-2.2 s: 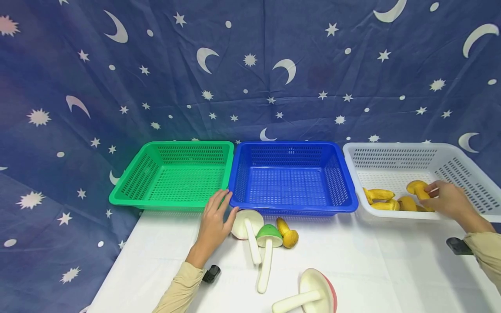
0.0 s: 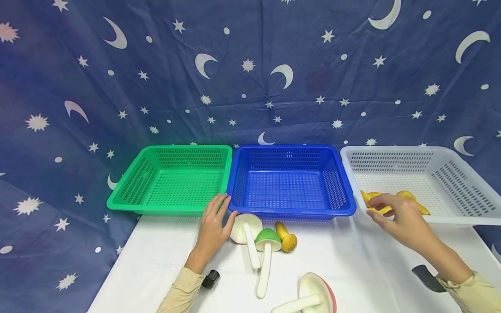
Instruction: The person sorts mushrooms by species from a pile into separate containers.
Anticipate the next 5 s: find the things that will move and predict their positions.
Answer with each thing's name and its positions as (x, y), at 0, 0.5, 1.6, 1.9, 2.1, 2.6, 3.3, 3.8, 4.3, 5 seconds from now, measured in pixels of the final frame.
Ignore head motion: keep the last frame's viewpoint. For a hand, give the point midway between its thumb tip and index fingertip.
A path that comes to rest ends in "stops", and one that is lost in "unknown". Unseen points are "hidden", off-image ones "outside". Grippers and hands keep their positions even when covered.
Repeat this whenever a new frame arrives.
yellow mushroom: (286, 237) (286, 237) (286, 237) (286, 237) (286, 237) (285, 236) (292, 237) (303, 239) (318, 236) (341, 217)
right hand: (368, 210) (348, 221) (311, 235) (299, 237) (289, 240) (285, 243) (297, 244) (311, 246) (326, 243) (351, 225)

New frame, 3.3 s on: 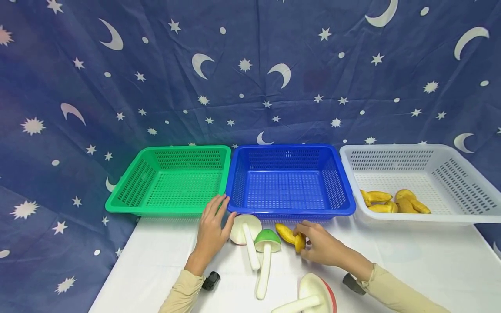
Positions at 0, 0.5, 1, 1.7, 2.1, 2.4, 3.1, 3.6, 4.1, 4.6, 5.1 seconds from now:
yellow mushroom: (291, 237) (302, 239) (317, 237) (341, 217) (354, 205) (361, 198) (368, 186) (369, 177) (369, 182) (368, 183) (380, 189)
right hand: (297, 244) (311, 247) (326, 243) (351, 225) (363, 213) (369, 205) (373, 193) (372, 183) (375, 185) (377, 184) (371, 182)

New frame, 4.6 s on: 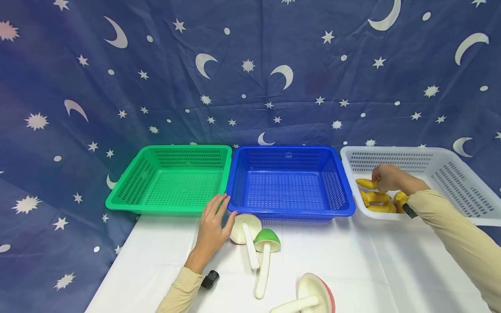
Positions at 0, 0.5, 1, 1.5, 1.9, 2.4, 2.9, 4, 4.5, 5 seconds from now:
yellow mushroom: (369, 183) (381, 189) stops
red-capped mushroom with white stem: (308, 300) (308, 300) (308, 300) (308, 300) (308, 300) (308, 300) (308, 300) (310, 301) (308, 282) (305, 261)
left hand: (232, 205) (233, 204) (234, 208) (247, 226) (261, 251) (284, 279) (287, 303) (290, 310) (285, 291) (282, 269)
right hand: (377, 186) (371, 184) (355, 183) (344, 196) stops

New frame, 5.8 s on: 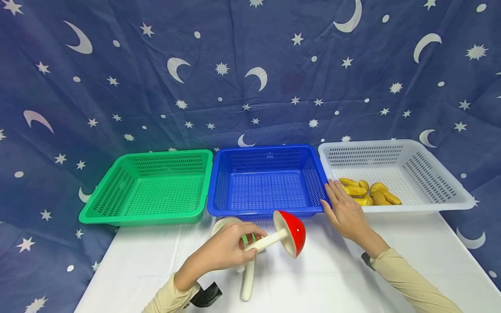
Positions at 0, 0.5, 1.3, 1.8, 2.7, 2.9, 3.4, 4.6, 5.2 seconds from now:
red-capped mushroom with white stem: (282, 235) (276, 220) (267, 197) (262, 189) (259, 197) (261, 198) (256, 194) stops
red-capped mushroom with white stem: (226, 228) (226, 228) (226, 228) (226, 228) (226, 228) (226, 228) (226, 228) (226, 228) (225, 244)
left hand: (260, 244) (255, 228) (246, 204) (243, 196) (243, 201) (242, 201) (244, 203) (234, 248) (234, 257)

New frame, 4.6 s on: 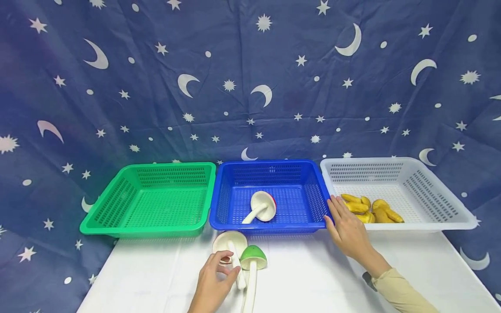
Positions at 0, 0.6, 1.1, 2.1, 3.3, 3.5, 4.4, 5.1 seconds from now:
red-capped mushroom with white stem: (233, 251) (232, 252) (228, 252) (229, 241) (234, 194) (235, 191) (236, 184) (239, 185)
left hand: (236, 261) (235, 271) (230, 274) (228, 270) (232, 216) (233, 211) (235, 199) (237, 199)

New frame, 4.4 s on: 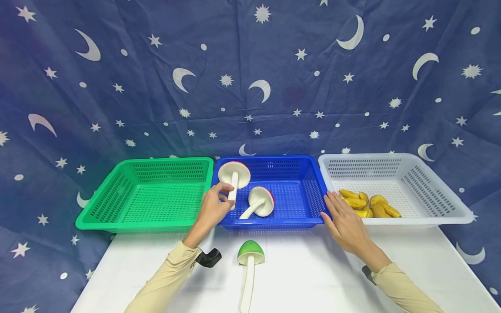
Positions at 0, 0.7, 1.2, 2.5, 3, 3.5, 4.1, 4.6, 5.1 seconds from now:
red-capped mushroom with white stem: (234, 180) (237, 181) (245, 186) stops
green-capped mushroom with white stem: (250, 267) (250, 267) (250, 267) (250, 267) (250, 267) (250, 267) (250, 266) (246, 264) (239, 252)
left hand: (232, 195) (235, 195) (237, 200) (231, 227) (235, 252) (244, 268) (249, 276) (245, 276) (237, 266)

